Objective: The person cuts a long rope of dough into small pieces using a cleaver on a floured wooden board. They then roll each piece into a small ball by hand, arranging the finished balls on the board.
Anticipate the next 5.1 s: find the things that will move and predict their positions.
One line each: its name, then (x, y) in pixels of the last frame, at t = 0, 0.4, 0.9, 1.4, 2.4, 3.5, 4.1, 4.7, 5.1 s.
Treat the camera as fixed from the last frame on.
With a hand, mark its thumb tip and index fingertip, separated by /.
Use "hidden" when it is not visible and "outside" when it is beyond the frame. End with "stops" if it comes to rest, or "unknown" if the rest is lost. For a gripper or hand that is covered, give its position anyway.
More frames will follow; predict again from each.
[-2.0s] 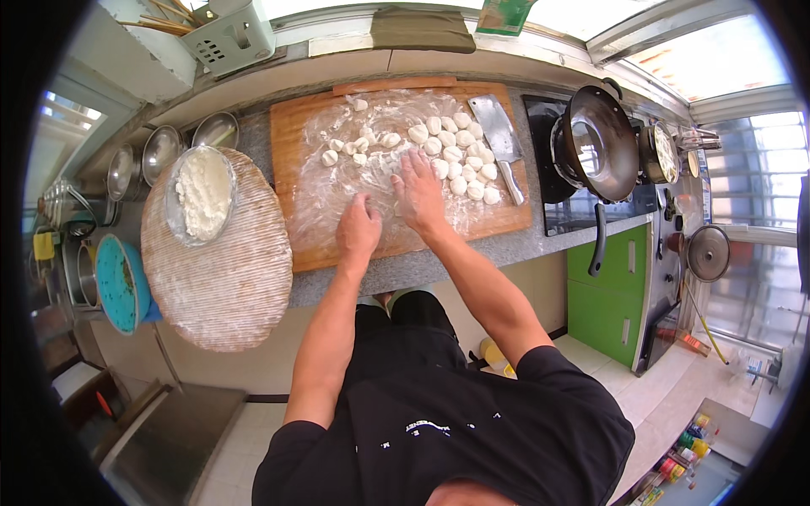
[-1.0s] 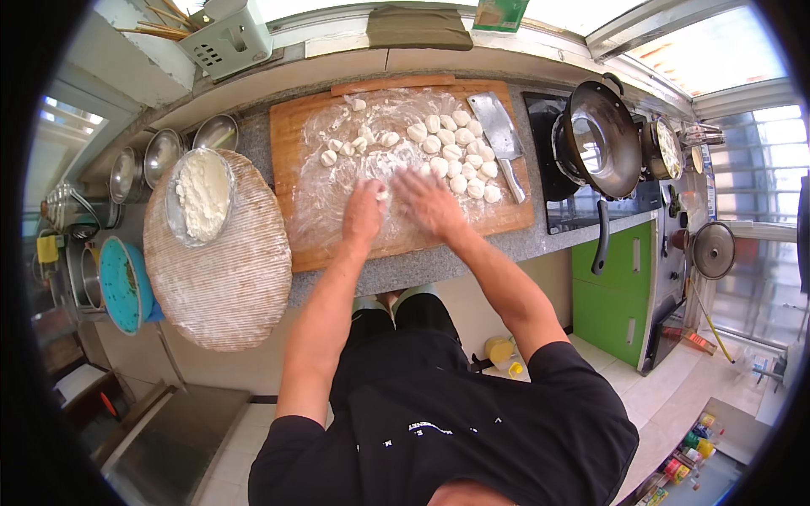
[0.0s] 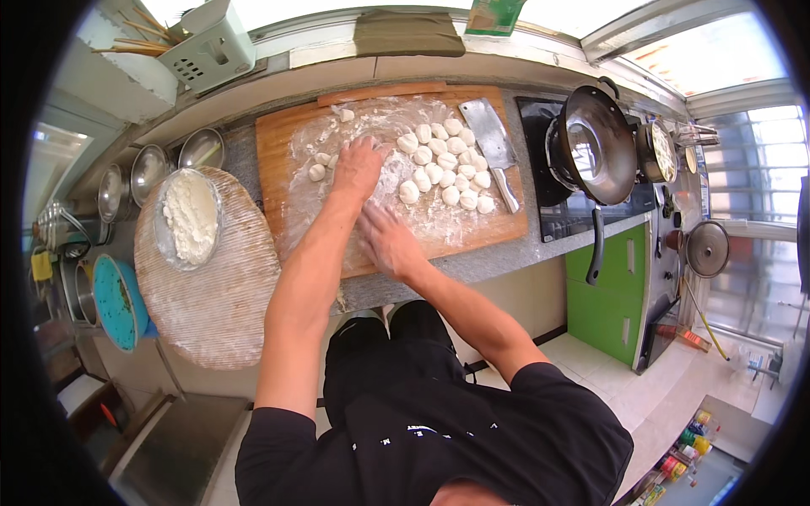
small dough piece: (348, 156) (348, 156) (348, 156) (348, 156) (353, 196) hidden (369, 215) (373, 219) (376, 222)
small dough piece: (373, 168) (369, 183) (384, 211) hidden hidden hidden hidden hidden hidden
left hand: (376, 158)/(386, 147) (370, 213)/(366, 198) (377, 218)/(378, 195) (321, 207)/(320, 195) (357, 201)/(352, 190) (306, 196)/(305, 187) (319, 171)/(317, 153) (315, 187)/(308, 168) (307, 190)/(298, 171)
right hand: (361, 243)/(358, 211) (396, 212)/(378, 191) (404, 201)/(393, 179) (342, 206)/(355, 163) (387, 197)/(379, 178) (346, 189)/(357, 158) (368, 225)/(371, 203) (377, 211)/(381, 205) (375, 186)/(384, 162)

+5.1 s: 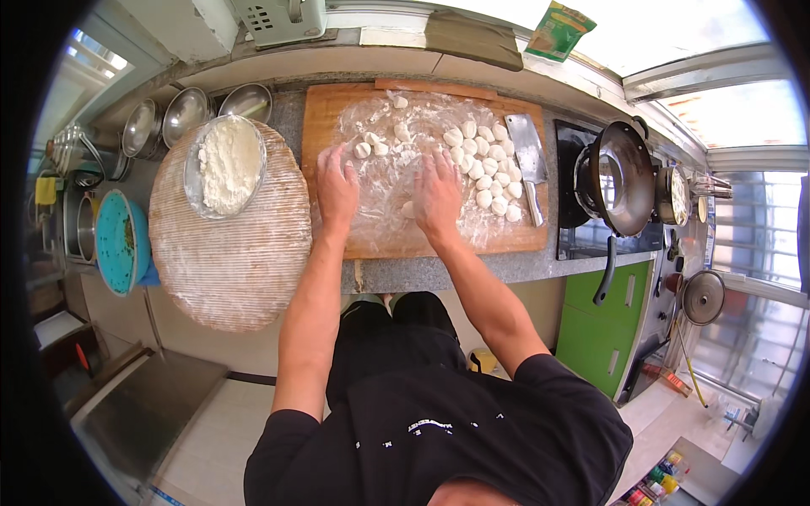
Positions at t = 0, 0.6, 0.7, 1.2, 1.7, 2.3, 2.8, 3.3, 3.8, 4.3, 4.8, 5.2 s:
small dough piece: (362, 151) (362, 151) (361, 150) hidden hidden hidden (351, 183) (351, 183) (361, 184) (373, 201) hidden hidden
small dough piece: (381, 149) (381, 149) (381, 149) (393, 193) (402, 205) hidden hidden hidden hidden hidden hidden hidden
small dough piece: (371, 139) (371, 139) (371, 139) (373, 164) (375, 189) (374, 192) (399, 205) hidden hidden hidden hidden hidden
left hand: (347, 166)/(342, 146) (349, 154)/(343, 134) (357, 150)/(354, 128) (392, 196)/(393, 184) (368, 192)/(367, 179) (363, 194)/(358, 179) (390, 213)/(391, 203) (340, 191)/(336, 175) (366, 189)/(360, 173) (379, 205)/(372, 192) (351, 183)/(349, 171) (391, 154)/(401, 145)
right hand: (414, 175)/(426, 154) (421, 176)/(433, 150) (413, 195)/(419, 167) (419, 184)/(420, 160) (411, 207)/(404, 189) (386, 191)/(401, 160) (425, 197)/(427, 173) (355, 192)/(369, 154) (390, 225)/(385, 196) (399, 183)/(402, 159) (365, 199)/(376, 164) (395, 240)/(381, 215)

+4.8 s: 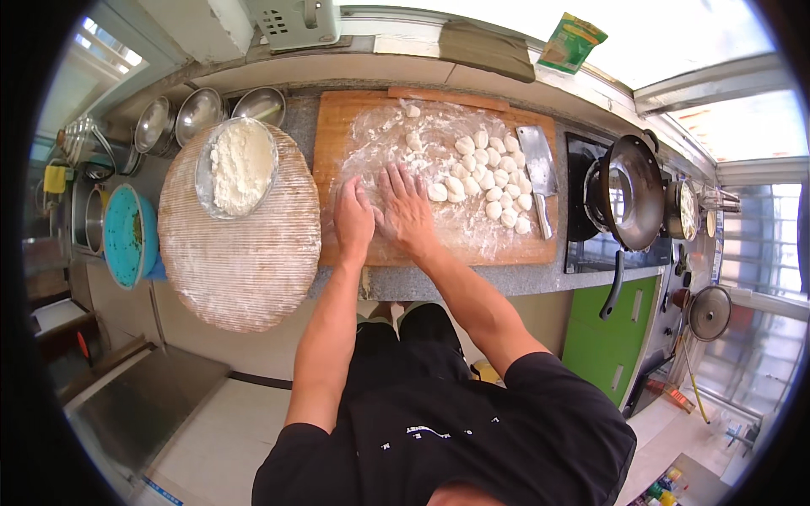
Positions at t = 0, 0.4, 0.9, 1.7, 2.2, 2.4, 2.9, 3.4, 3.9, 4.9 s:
small dough piece: (413, 111) (413, 111) (413, 111) (413, 111) (413, 111) (413, 111) (404, 109) (402, 191) hidden hidden
small dough piece: (414, 140) (412, 144) (407, 208) (406, 219) (406, 219) (406, 219) hidden hidden hidden hidden
left hand: (361, 189)/(360, 177) (402, 162)/(412, 153) (398, 221)/(394, 209) (383, 212)/(384, 201) (348, 203)/(343, 193) (348, 187)/(349, 177) (401, 125)/(410, 109) (397, 201)/(396, 196) (377, 210)/(377, 200) (353, 207)/(348, 195)
right hand: (375, 206)/(387, 171) (403, 248)/(390, 222) (421, 204)/(414, 189) (411, 201)/(411, 189) (366, 202)/(376, 165) (413, 181)/(417, 159) (401, 237)/(400, 203) (411, 233)/(406, 205) (393, 196)/(393, 187) (360, 193)/(374, 155)

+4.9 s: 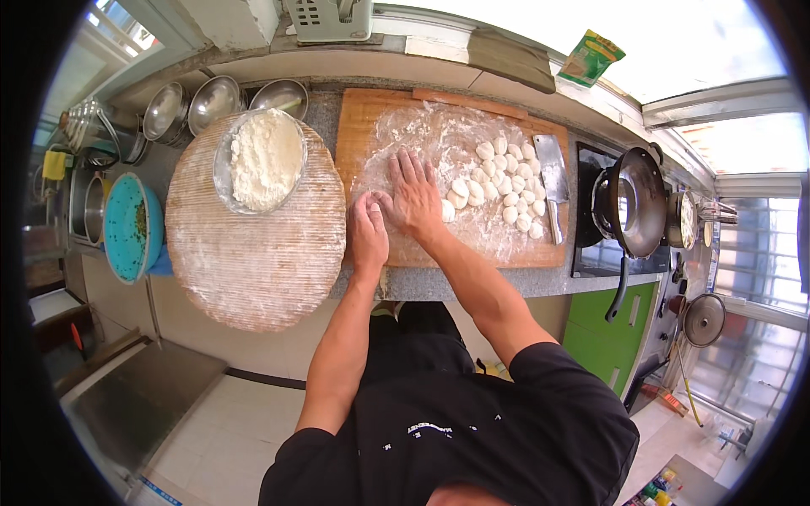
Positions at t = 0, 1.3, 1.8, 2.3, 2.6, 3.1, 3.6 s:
steel cleaver: (552, 175) (552, 175) (552, 175) (552, 175) (550, 169) (547, 157) (538, 142)
left hand: (374, 205)/(368, 193) (422, 206)/(417, 175) (418, 204)/(397, 173) (445, 214)/(443, 182) (464, 221)/(463, 189) (472, 208)/(483, 185) (473, 220)/(478, 190)
right hand: (380, 191)/(396, 155) (457, 199)/(470, 170) (455, 186)/(466, 156) (466, 196)/(472, 167) (532, 201)/(548, 186) (549, 193)/(550, 177) (551, 168)/(551, 162)

